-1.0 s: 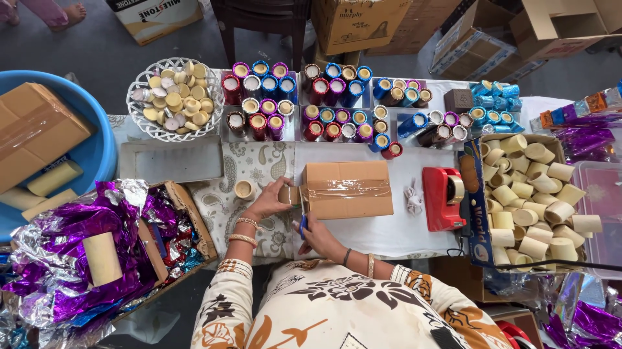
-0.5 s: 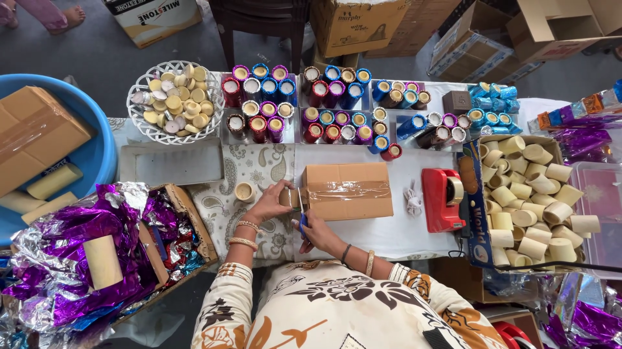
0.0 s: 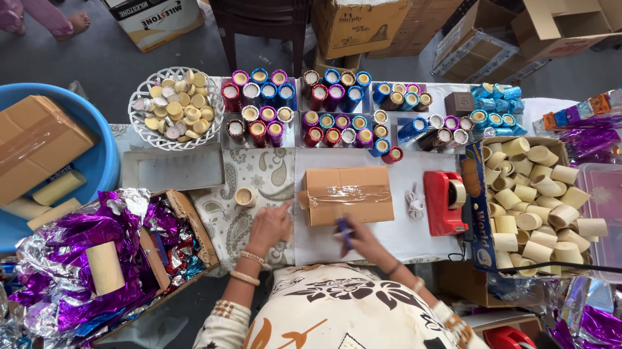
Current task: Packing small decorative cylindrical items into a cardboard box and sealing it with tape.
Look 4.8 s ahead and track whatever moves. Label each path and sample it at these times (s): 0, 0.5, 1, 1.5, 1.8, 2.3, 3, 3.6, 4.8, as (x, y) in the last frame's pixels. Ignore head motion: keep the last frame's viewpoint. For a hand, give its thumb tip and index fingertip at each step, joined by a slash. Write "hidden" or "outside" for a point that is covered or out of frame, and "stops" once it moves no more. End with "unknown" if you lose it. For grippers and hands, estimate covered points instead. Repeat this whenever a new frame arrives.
brown packing tape roll: (293, 228) (299, 253) (299, 250) (292, 251) (259, 222) (145, 155) (137, 145) (163, 122) (163, 122)
blue-handled scissors: (344, 233) (417, 216) (411, 202) stops
left hand: (289, 216)/(291, 200) (317, 230)/(300, 195) (317, 231)/(293, 197) (316, 229)/(301, 209) (261, 227)/(260, 203) (166, 163)/(152, 149) (158, 154)/(149, 143) (237, 162)/(227, 151) (311, 197)/(303, 179)
right hand: (338, 236)/(337, 224) (402, 219)/(416, 212) (405, 210)/(412, 200) (408, 196)/(410, 199) (385, 190)/(389, 181) (376, 192)/(386, 180) (375, 193)/(386, 180) (376, 189)/(385, 179) (383, 191)/(374, 188)

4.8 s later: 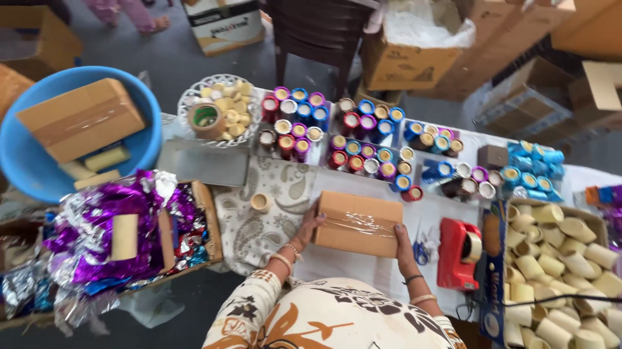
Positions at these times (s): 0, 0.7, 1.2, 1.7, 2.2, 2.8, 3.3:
taped brown cardboard box: (359, 223) (358, 217) (367, 220) (366, 226) (350, 228) (185, 190) (2, 170)
left hand: (324, 213)/(321, 194) (323, 212)/(319, 194) (334, 219)/(317, 198) (334, 229)/(315, 204) (308, 235)/(291, 206) (130, 249)/(147, 220) outside
right hand: (399, 224)/(391, 218) (399, 217)/(389, 213) (406, 216)/(394, 214) (415, 217)/(392, 220) (399, 214)/(382, 211) (369, 201)/(340, 192) (389, 220)/(368, 214)

